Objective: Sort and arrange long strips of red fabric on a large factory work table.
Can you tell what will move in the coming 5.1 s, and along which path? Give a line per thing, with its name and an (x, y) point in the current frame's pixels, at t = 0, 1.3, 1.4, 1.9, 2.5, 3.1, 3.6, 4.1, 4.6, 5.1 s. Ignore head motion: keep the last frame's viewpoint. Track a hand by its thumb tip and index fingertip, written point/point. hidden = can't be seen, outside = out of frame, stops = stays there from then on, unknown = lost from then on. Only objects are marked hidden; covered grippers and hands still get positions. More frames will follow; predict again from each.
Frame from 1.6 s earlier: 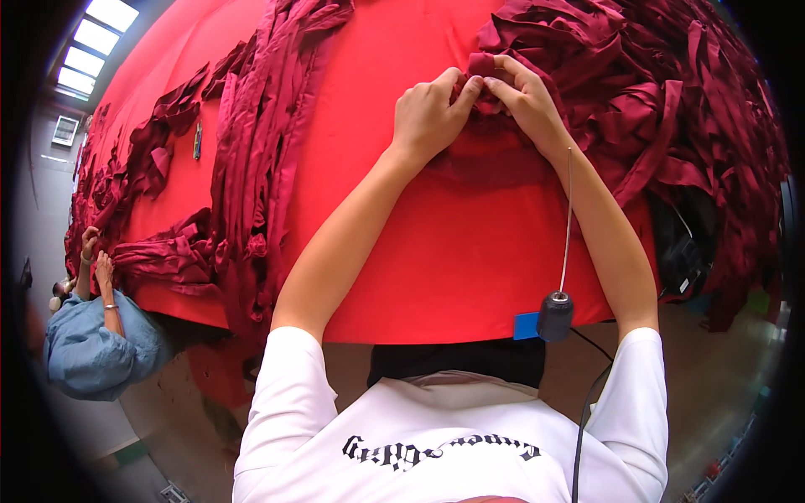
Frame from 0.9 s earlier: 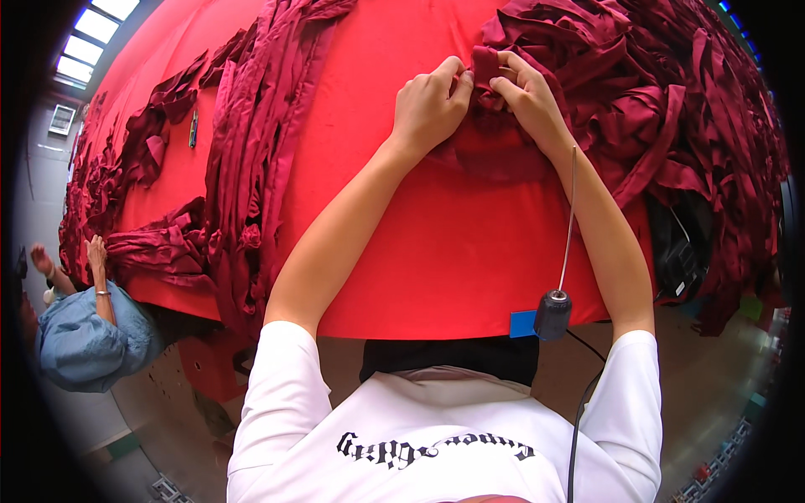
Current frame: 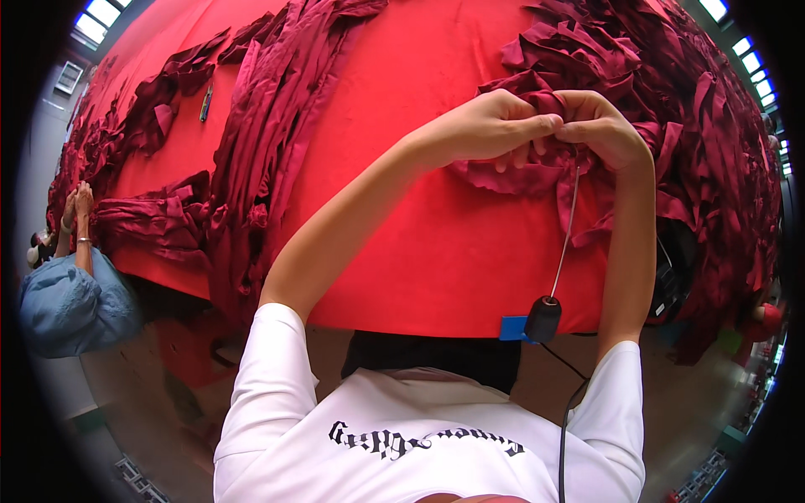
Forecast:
dark red fabric strip: (535, 163) (568, 181) (567, 192) (564, 193) (567, 178) (563, 171) (576, 110) (560, 138) (561, 162) (556, 161)
left hand: (556, 118)/(535, 153) (589, 157)/(564, 183) (588, 157)/(566, 182) (576, 183)/(546, 208) (574, 154)/(565, 185) (545, 204)/(541, 218) (593, 6)/(562, 2) (575, 183)/(525, 200) (564, 240)/(538, 278) (550, 230)/(535, 254)
right hand: (555, 128)/(542, 116) (594, 164)/(580, 159) (596, 158)/(582, 162) (583, 183)/(573, 209) (579, 156)/(571, 175) (586, 217)/(572, 216) (566, 197)/(561, 219) (572, 192)/(561, 206) (569, 250)/(565, 276) (565, 244)/(566, 264)

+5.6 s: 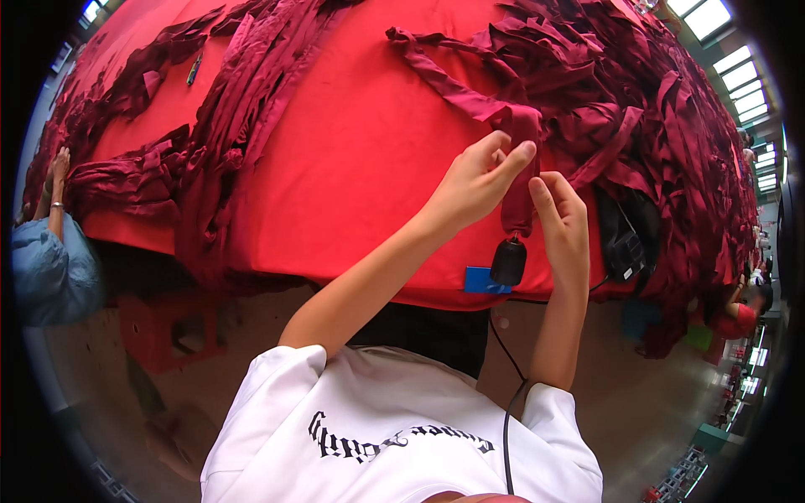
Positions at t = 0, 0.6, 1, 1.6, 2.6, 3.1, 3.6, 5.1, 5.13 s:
dark red fabric strip: (519, 126) (520, 126) (522, 121) (521, 127) (523, 141) (520, 117) (515, 123) (528, 147) (526, 147)
left hand: (527, 151)/(515, 172) (508, 218)/(499, 245) (528, 125)/(538, 142) (511, 162)/(522, 184) (534, 104)/(549, 116) (535, 78)/(495, 9) (512, 46)/(475, 48) (529, 132)/(547, 112) (529, 131)/(547, 112)
right hand: (534, 180)/(527, 190) (537, 225)/(530, 229) (526, 172)/(516, 190) (530, 212)/(530, 234) (536, 172)/(530, 188) (540, 169)/(540, 191) (541, 170)/(542, 195) (528, 174)/(540, 188) (528, 168)/(540, 182)

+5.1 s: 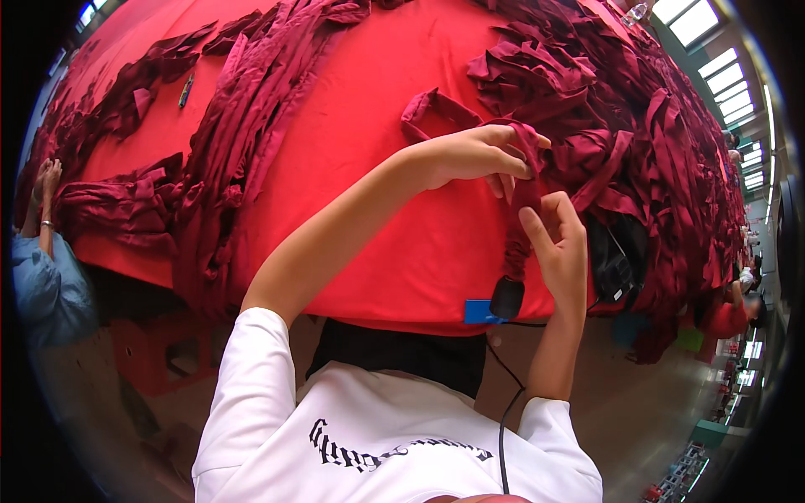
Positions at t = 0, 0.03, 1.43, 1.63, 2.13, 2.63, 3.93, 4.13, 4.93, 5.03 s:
dark red fabric strip: (526, 182) (524, 182) (524, 172) (520, 176) (524, 181) (524, 183) (516, 202) (513, 213) (511, 185) (512, 182)
left hand: (528, 169)/(544, 145) (528, 168)/(544, 145) (537, 196)/(522, 219) (533, 205)/(515, 228) (525, 216)/(508, 224) (525, 196)/(510, 218) (529, 230)/(529, 240) (532, 239)/(525, 255) (540, 184)/(529, 200) (544, 172)/(534, 186)
right hand: (526, 210)/(537, 221) (526, 204)/(537, 215) (521, 244)/(537, 276) (530, 247)/(541, 274) (528, 208)/(539, 235) (545, 209)/(539, 231) (531, 239)/(521, 236) (543, 247)/(533, 248) (565, 155)/(556, 146) (567, 158)/(558, 145)

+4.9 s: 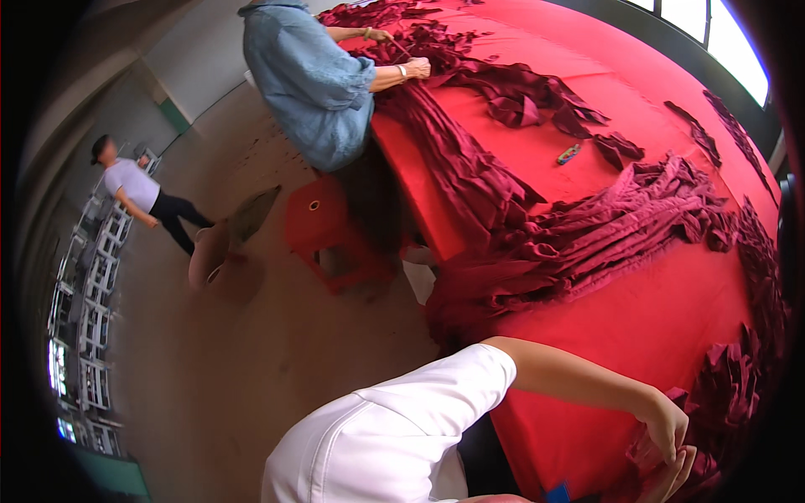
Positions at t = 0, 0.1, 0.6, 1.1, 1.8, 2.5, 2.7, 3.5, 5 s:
dark red fabric strip: (648, 450) (650, 449) (652, 455) (646, 456) (641, 465) (643, 474) stops
left hand: (663, 467)/(647, 470) (670, 462)/(657, 465) (664, 470)/(660, 464) (666, 462)/(652, 460) (675, 453)/(663, 451) (682, 456)/(669, 455) (673, 460)/(658, 459) (672, 470)/(672, 451) (679, 466)/(654, 467)
right hand: (684, 463)/(688, 452) (684, 465)/(689, 453) (672, 474)/(692, 451) (682, 456)/(674, 456) (667, 456)/(660, 460) (671, 460)/(663, 463) (666, 464)/(657, 471) (664, 472)/(657, 470) (680, 466)/(676, 459)

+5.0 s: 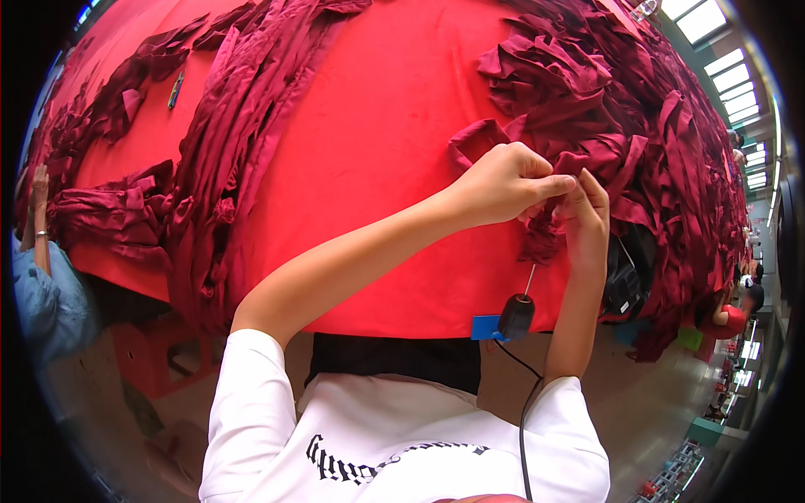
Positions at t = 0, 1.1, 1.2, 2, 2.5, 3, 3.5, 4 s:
dark red fabric strip: (543, 229) (545, 234) (543, 244) (540, 248) (537, 239) (538, 238) (537, 242) (537, 245)
left hand: (571, 185)/(542, 210) (569, 192)/(549, 215) (566, 205)/(542, 228) (561, 216)/(525, 235) (561, 181)/(542, 203) (558, 182)/(538, 200) (550, 206)/(522, 222) (546, 216)/(517, 227)
right hand: (574, 178)/(562, 176) (568, 190)/(552, 178) (564, 202)/(548, 194) (557, 196)/(543, 187) (558, 184)/(540, 181) (561, 179)/(544, 180) (556, 185)/(556, 206) (552, 188)/(548, 202)

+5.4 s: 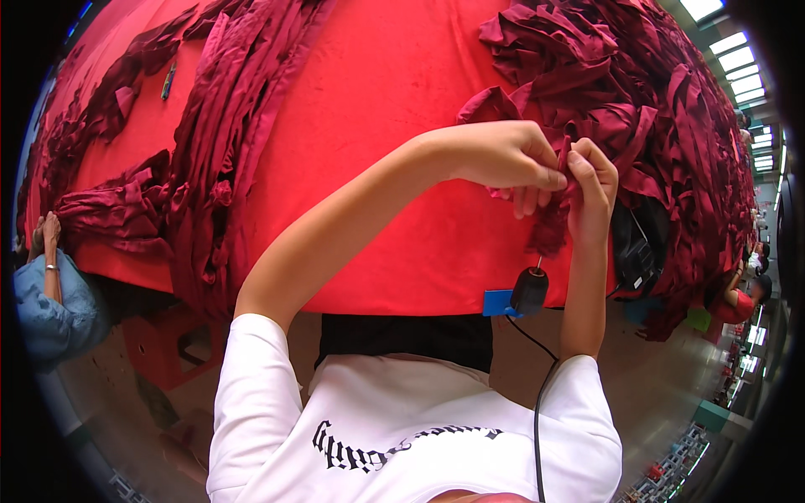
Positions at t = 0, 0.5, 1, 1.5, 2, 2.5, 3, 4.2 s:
left hand: (568, 179)/(539, 199) (575, 152)/(548, 177) (566, 203)/(534, 221) (583, 140)/(562, 167) (570, 200)/(536, 218) (569, 197)/(535, 215) (579, 158)/(548, 182) (578, 176)/(543, 197)
right hand: (576, 149)/(573, 167) (591, 138)/(583, 156) (570, 149)/(568, 169) (590, 137)/(581, 152) (578, 145)/(576, 166) (577, 145)/(573, 166) (581, 145)/(571, 138) (582, 144)/(577, 167)

